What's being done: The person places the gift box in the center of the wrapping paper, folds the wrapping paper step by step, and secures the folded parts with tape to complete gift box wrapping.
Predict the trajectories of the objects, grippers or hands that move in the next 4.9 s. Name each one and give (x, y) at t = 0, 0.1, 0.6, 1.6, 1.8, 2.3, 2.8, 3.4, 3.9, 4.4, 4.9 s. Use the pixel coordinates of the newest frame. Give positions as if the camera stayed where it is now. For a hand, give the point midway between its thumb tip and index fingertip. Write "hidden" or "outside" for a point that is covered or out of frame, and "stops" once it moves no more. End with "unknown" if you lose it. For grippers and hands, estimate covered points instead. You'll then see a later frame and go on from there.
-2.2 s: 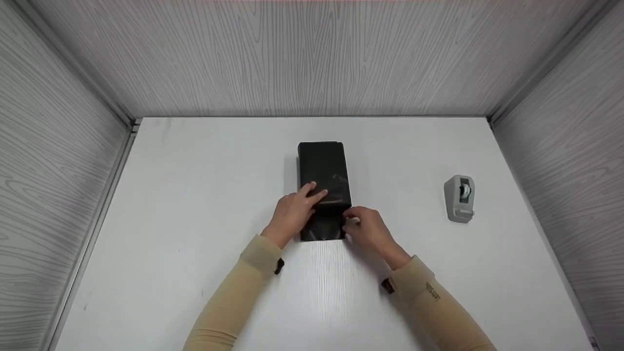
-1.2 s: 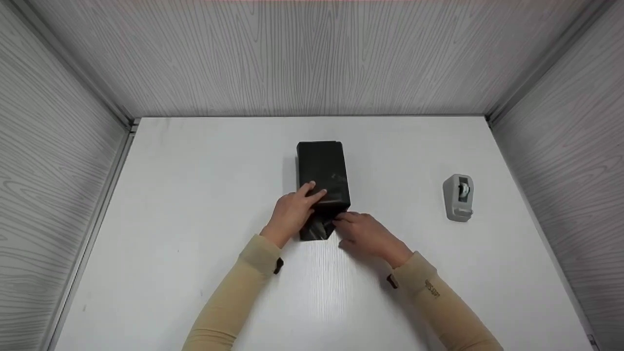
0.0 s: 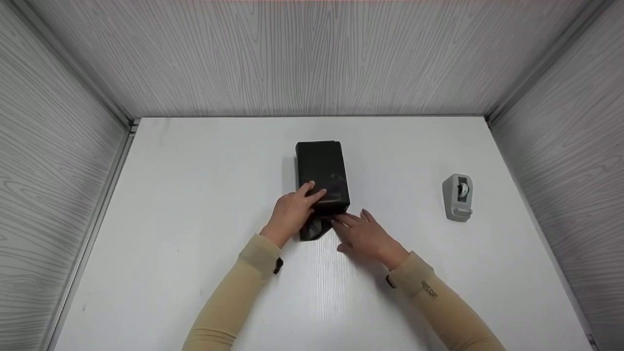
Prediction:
left hand: (316, 195) (316, 195) (316, 195) (316, 195) (317, 195) (317, 195) (316, 195) (316, 195) (317, 198) (304, 200) (298, 207)
right hand: (330, 230) (329, 231) (316, 256) (321, 247) (318, 256) (325, 242) (328, 230) (334, 195) stops

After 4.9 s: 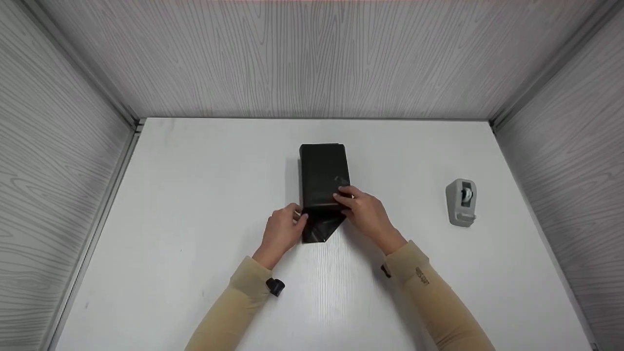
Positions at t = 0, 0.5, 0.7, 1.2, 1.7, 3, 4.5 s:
left hand: (301, 209) (299, 203) (298, 203) (298, 203) (297, 209) (296, 223) (297, 203)

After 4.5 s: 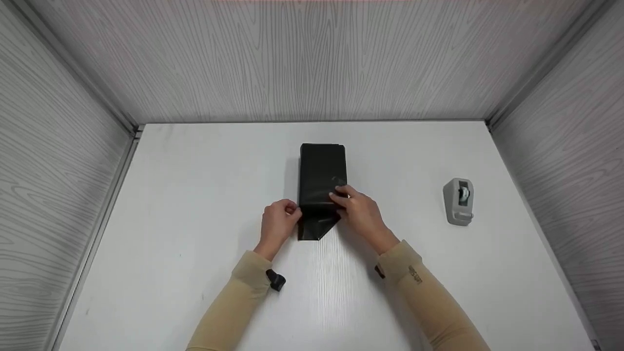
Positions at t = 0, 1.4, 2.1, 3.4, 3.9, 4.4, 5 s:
left hand: (295, 205) (296, 222) (297, 221) (315, 230) (310, 226) (311, 231) (316, 243)

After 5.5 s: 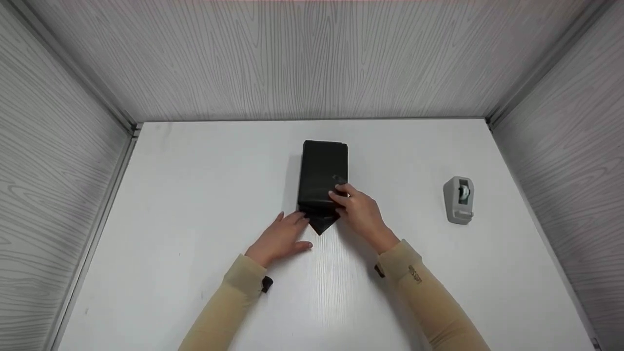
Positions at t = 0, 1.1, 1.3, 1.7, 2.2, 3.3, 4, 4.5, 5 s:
left hand: (306, 227) (320, 252) (321, 252) (320, 248) (318, 236) (322, 217) (321, 204) (321, 202) (312, 197)

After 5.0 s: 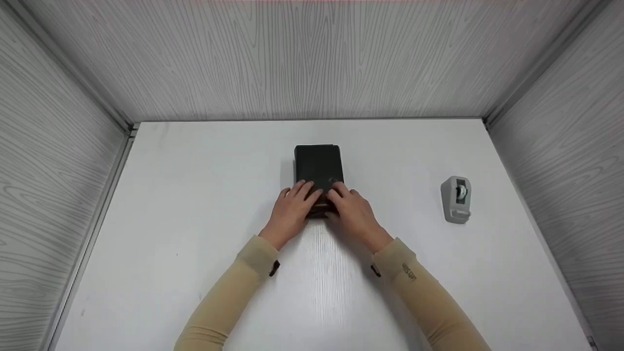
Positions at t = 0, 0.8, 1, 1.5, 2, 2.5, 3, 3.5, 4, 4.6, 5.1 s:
right hand: (324, 200) (324, 201) (324, 200) (324, 201) (324, 200) (339, 190) (401, 183) (459, 190) (461, 201) stops

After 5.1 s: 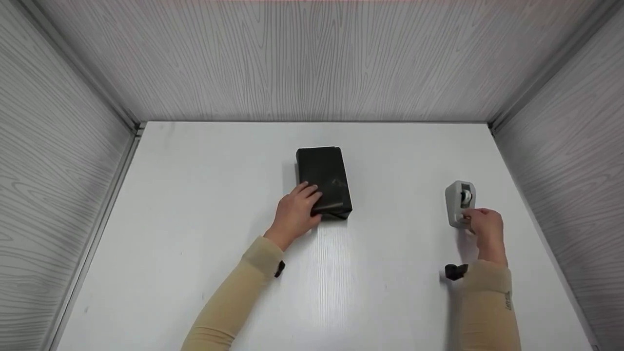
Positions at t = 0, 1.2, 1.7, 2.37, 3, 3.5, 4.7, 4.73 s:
piece of clear tape: (466, 211) (468, 222) (469, 225) (470, 225) (455, 229) (380, 228) (326, 218) (326, 218)
right hand: (463, 206) (466, 220) (465, 224) (466, 223) (448, 225) (379, 221) (325, 214) (325, 214)

